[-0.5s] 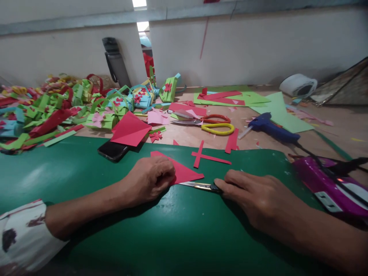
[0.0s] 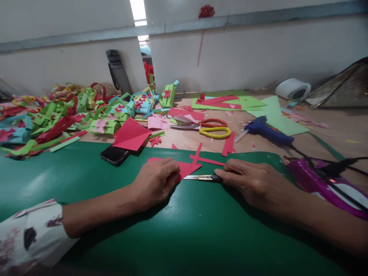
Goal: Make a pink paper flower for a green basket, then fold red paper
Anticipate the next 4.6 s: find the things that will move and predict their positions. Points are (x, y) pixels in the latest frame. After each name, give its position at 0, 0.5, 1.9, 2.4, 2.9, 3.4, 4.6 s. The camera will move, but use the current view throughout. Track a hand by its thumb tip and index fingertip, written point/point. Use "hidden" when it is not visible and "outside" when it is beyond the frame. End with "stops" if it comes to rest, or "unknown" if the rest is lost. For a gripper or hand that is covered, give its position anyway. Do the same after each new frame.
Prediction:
folded red paper triangle: (182, 169) (174, 170) (177, 170) (180, 172) stops
utility knife: (212, 178) (210, 179) (205, 184) (204, 184) (205, 185) (201, 184) (213, 158)
left hand: (175, 174)/(174, 180) (165, 181)/(166, 191) (177, 186)/(168, 187) (177, 181)/(168, 179) (175, 180)/(170, 179) (175, 180)/(170, 179) (180, 172)/(175, 176)
right hand: (230, 176)/(218, 177) (227, 177)/(215, 178) (226, 182)/(209, 184) (225, 182)/(209, 183) (225, 183)/(209, 185) (220, 183)/(207, 186) (222, 169)/(218, 175)

